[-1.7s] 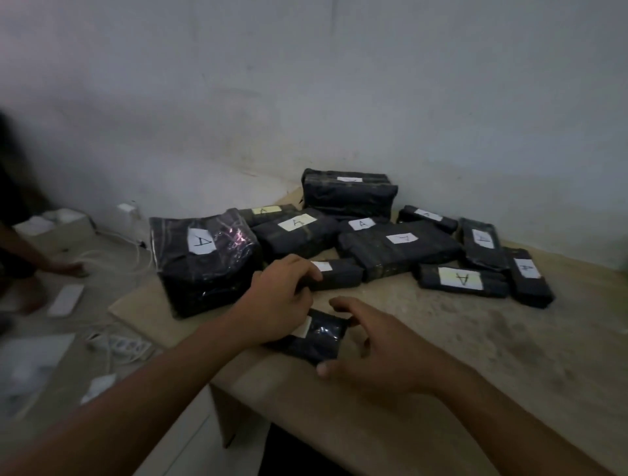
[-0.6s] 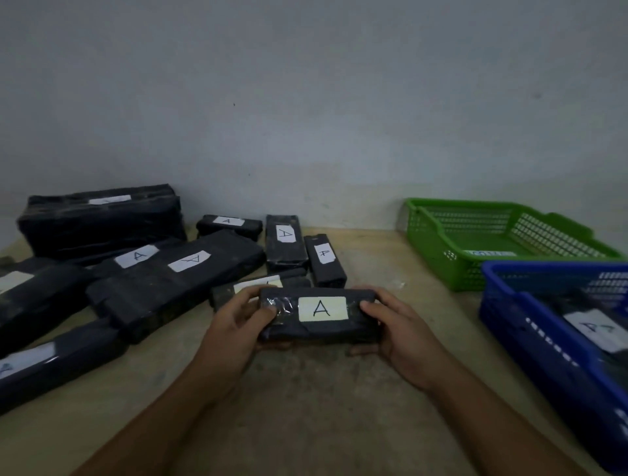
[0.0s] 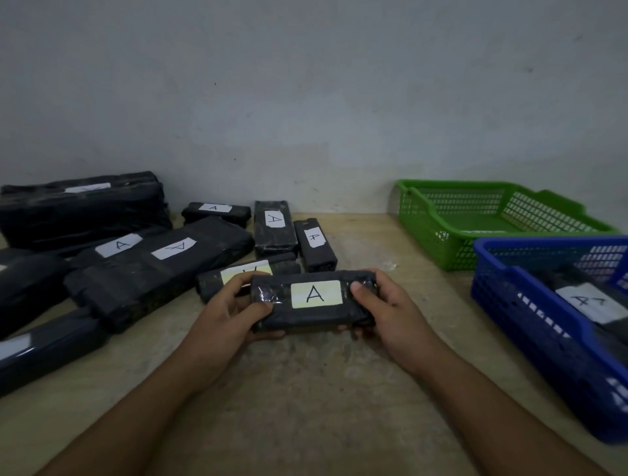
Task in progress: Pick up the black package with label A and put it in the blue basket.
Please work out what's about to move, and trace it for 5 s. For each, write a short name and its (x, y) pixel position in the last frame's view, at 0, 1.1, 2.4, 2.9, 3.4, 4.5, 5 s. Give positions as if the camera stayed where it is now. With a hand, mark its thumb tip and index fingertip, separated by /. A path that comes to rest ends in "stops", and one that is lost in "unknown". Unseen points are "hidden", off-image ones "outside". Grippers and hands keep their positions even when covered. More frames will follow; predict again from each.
black package with pale yellow A label: (314, 299) (305, 290) (296, 301) (304, 301) (302, 299) (305, 295) (314, 265)
left hand: (269, 304)/(274, 279) (271, 302)/(267, 274) (277, 312)/(270, 276) (281, 308)/(276, 282) (259, 303)/(266, 278) (260, 305)/(269, 284) (282, 298)/(264, 250)
right hand: (353, 286)/(343, 281) (340, 319)/(340, 273) (341, 299)/(332, 294) (338, 301)/(338, 277) (346, 296)/(338, 280) (349, 308)/(339, 277) (341, 292)/(360, 247)

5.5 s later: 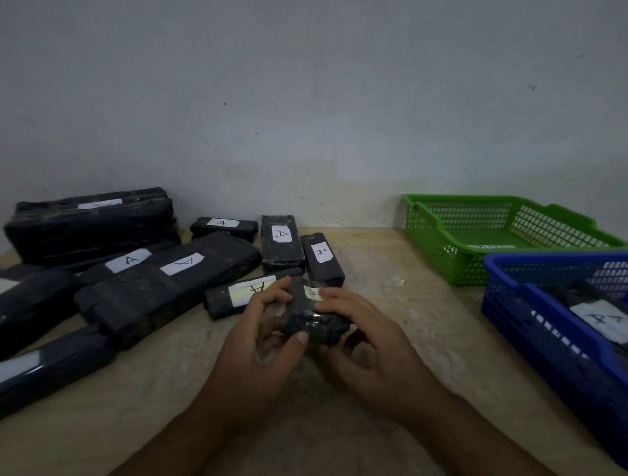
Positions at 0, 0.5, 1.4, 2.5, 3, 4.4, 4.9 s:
black package with pale yellow A label: (312, 310) (316, 316) (313, 317) (333, 281) (317, 300) (317, 311) (324, 309)
left hand: (308, 336)/(303, 296) (314, 343)/(312, 326) (308, 345)/(308, 327) (259, 312)/(258, 284) (321, 348)/(314, 295) (302, 342)/(309, 301) (298, 337)/(316, 299)
right hand: (325, 350)/(315, 306) (324, 340)/(310, 300) (323, 344)/(307, 309) (376, 296)/(374, 273) (319, 336)/(339, 275) (315, 350)/(320, 331) (312, 337)/(322, 316)

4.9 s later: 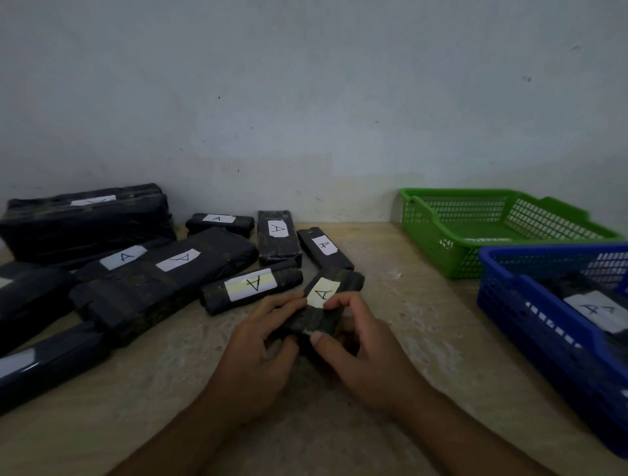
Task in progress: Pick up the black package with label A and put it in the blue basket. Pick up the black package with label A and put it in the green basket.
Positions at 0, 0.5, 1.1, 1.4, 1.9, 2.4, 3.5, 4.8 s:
black package with pale yellow A label: (322, 303) (331, 304) (324, 313) (323, 307) (312, 299) (359, 303) outside hidden
left hand: (297, 332)/(314, 293) (272, 313)/(287, 284) (273, 309)/(275, 288) (269, 308)/(278, 298) (259, 302)/(268, 290) (289, 287)/(295, 277) (626, 355)/(557, 295) (235, 292)/(229, 276)
right hand: (310, 331)/(320, 310) (348, 301)/(368, 278) (366, 286)/(357, 296) (366, 283)/(356, 286) (358, 299)/(351, 311) (402, 308)/(407, 305) outside (287, 294)/(299, 270)

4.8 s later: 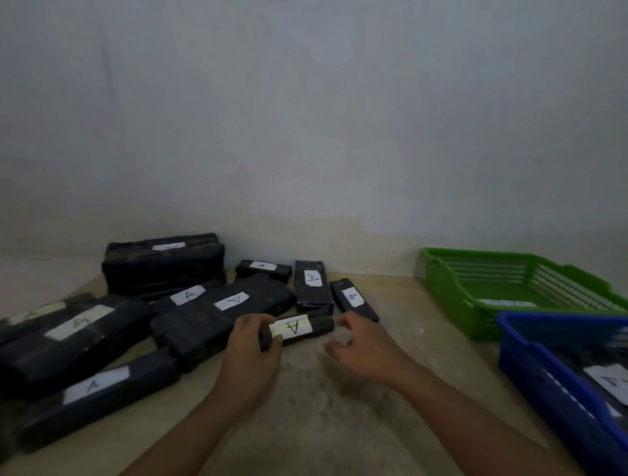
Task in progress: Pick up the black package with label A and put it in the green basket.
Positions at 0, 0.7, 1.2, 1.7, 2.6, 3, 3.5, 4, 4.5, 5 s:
slim black package with yellow-striped A label: (295, 329) (314, 334) (329, 362) (325, 356) (326, 363) (332, 365) (331, 346) (323, 357) (324, 357) (326, 348)
left hand: (281, 335)/(277, 321) (269, 334)/(263, 318) (291, 354)/(293, 341) (286, 353)/(296, 341) (292, 353)/(303, 348) (299, 359)/(306, 357) (306, 346)/(304, 329) (291, 351)/(298, 348) (292, 352)/(298, 348) (294, 345)/(299, 333)
right hand: (323, 341)/(333, 320) (352, 332)/(351, 325) (366, 362)/(354, 355) (363, 359)/(354, 344) (370, 351)/(353, 354) (369, 343)/(356, 348) (360, 354)/(361, 340) (361, 363)/(349, 356) (361, 362)/(350, 357) (356, 349)/(355, 340)

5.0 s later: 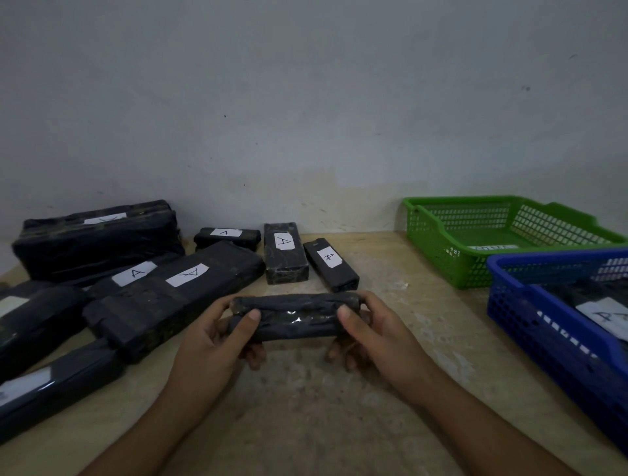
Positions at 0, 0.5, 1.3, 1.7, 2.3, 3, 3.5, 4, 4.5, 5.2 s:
slim black package with yellow-striped A label: (297, 316) (297, 320) (305, 306) (303, 317) (300, 320) (299, 315) (306, 309) (323, 308) (294, 324) (292, 316)
left hand: (258, 317)/(264, 303) (258, 332)/(259, 304) (261, 317)/(238, 301) (295, 341)/(287, 301) (294, 356)/(298, 307) (298, 350)/(304, 303) (283, 350)/(296, 329) (282, 348)/(292, 316) (299, 350)/(289, 292) (297, 358)/(302, 308)
right hand: (333, 314)/(331, 303) (333, 339)/(331, 307) (327, 335)/(336, 312) (306, 353)/(304, 302) (299, 353)/(293, 306) (294, 354)/(296, 306) (296, 355)/(302, 296) (366, 286)/(355, 281) (306, 347)/(301, 314) (305, 353)/(299, 309)

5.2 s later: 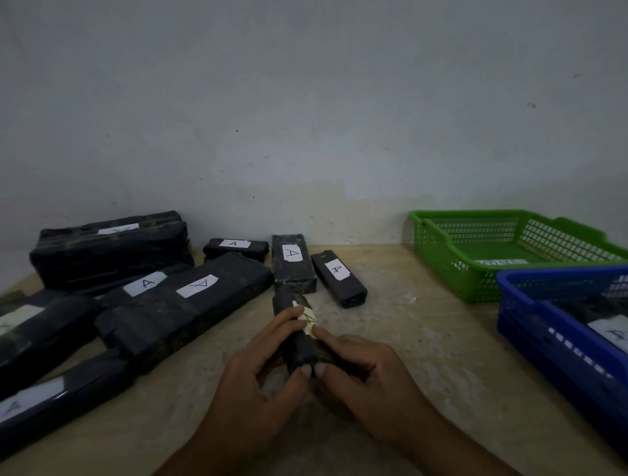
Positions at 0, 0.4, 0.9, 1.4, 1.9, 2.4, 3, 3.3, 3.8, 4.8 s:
slim black package with yellow-striped A label: (302, 330) (305, 319) (317, 315) (476, 241) (522, 243) hidden hidden hidden hidden hidden
small black package with white A label: (339, 277) (339, 277) (339, 277) (339, 277) (339, 277) (339, 277) (339, 277) (339, 277) (341, 273) (304, 341)
left hand: (308, 372)/(313, 322) (334, 391)/(303, 314) (289, 323)/(261, 273) (437, 266)/(426, 233) (475, 255)/(466, 256) (472, 280)/(464, 269) (409, 270)/(405, 259) (314, 301)/(312, 286) (279, 328)/(280, 314) (267, 337)/(272, 327)
right hand: (316, 368)/(309, 322) (315, 357)/(321, 326) (369, 337)/(360, 300) (510, 239)/(496, 218) (566, 232)/(543, 229) (522, 264)/(529, 263) (479, 218)/(482, 220) (363, 271)/(371, 257) (340, 292)/(362, 285) (350, 340)/(335, 335)

